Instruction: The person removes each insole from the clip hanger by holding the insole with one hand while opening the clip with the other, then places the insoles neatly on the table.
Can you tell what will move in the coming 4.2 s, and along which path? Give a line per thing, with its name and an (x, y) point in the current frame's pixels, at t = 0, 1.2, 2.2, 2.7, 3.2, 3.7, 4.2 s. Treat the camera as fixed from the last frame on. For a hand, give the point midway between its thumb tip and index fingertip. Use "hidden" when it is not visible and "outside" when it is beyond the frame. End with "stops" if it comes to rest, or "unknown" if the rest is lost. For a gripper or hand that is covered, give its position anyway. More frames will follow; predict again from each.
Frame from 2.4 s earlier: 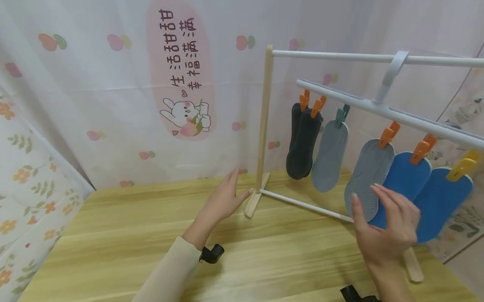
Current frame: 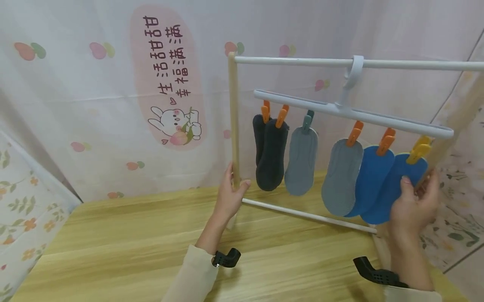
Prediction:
wooden drying rack: (333, 143) (286, 137) (244, 134) (226, 134) (217, 134) stops
white clip hanger: (340, 109) (293, 105) (247, 103) (229, 103) (219, 103) stops
blue insole: (397, 189) (346, 172) (302, 163) (287, 160) (277, 159) stops
blue insole: (371, 180) (324, 169) (281, 161) (266, 159) (257, 157) stops
light grey insole: (343, 177) (301, 168) (262, 163) (247, 161) (239, 160) stops
left hand: (243, 170) (205, 170) (167, 172) (154, 174) (146, 177) (143, 177) (142, 175)
right hand: (423, 170) (368, 155) (322, 146) (304, 143) (295, 144) stops

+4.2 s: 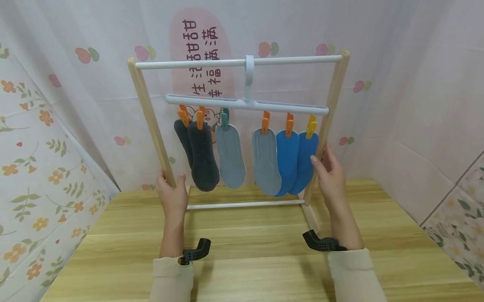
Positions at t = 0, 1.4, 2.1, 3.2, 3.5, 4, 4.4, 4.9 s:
blue insole: (306, 163) (310, 166) (307, 166) (307, 167) (305, 170) (307, 176) stops
left hand: (173, 171) (194, 161) (242, 174) (306, 198) (294, 190) (295, 198) (295, 202) (297, 202)
right hand: (323, 148) (327, 155) (323, 153) (324, 152) (323, 154) (324, 155) (320, 153) (315, 134)

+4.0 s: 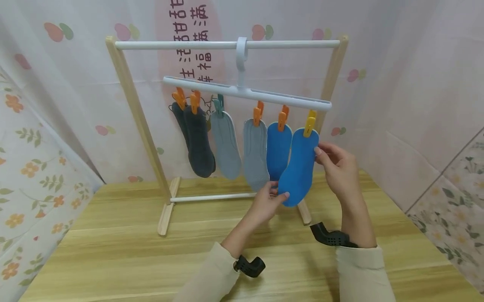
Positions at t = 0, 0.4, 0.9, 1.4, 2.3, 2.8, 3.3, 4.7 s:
blue insole: (300, 167) (295, 170) (297, 170) (298, 169) (293, 168) (295, 173) (287, 182) (285, 209)
left hand: (288, 189) (288, 193) (290, 194) (290, 193) (284, 187) (285, 194) (280, 202) (282, 224)
right hand: (319, 146) (314, 144) (310, 124) (308, 109) (302, 106) (302, 104) (300, 102) (297, 106)

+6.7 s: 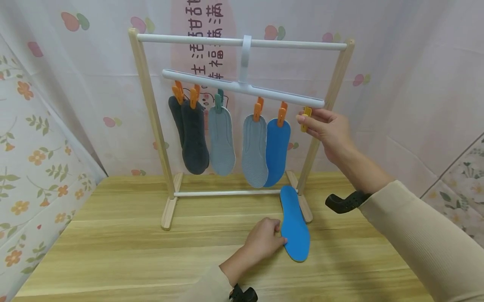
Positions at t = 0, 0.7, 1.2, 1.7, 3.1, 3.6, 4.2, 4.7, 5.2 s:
blue insole: (277, 152) (277, 152) (277, 152) (279, 151) (286, 166) (285, 168) (281, 169) (282, 170) (278, 169)
left hand: (284, 240) (295, 200) (289, 174) (271, 167) (279, 179) (282, 187) stops
right hand: (304, 112) (304, 113) (307, 111) (307, 112) (305, 116) (305, 117) (302, 150) (288, 128) (285, 110)

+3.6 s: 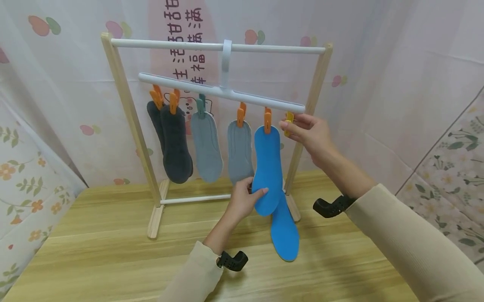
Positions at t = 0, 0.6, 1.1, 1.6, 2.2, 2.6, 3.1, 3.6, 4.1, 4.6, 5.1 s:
blue insole: (268, 170) (266, 171) (267, 171) (266, 171) (264, 171) (266, 177) (273, 213) (266, 222) (263, 226) stops
left hand: (269, 188) (266, 188) (267, 189) (266, 190) (264, 191) (264, 197) (272, 230) (269, 234) (265, 236) (262, 235) (258, 227)
right hand: (287, 119) (286, 151) (271, 130) (267, 112) (268, 110) (270, 106) (269, 108) stops

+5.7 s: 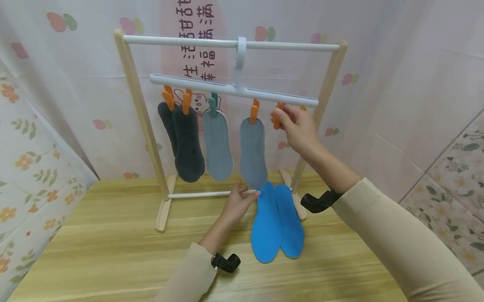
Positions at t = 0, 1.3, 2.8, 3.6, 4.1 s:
light grey insole: (253, 154) (252, 160) (252, 161) (251, 162) (251, 170)
left hand: (251, 185) (257, 186) (259, 187) (258, 190) (256, 201)
right hand: (276, 111) (270, 132) (257, 106) stops

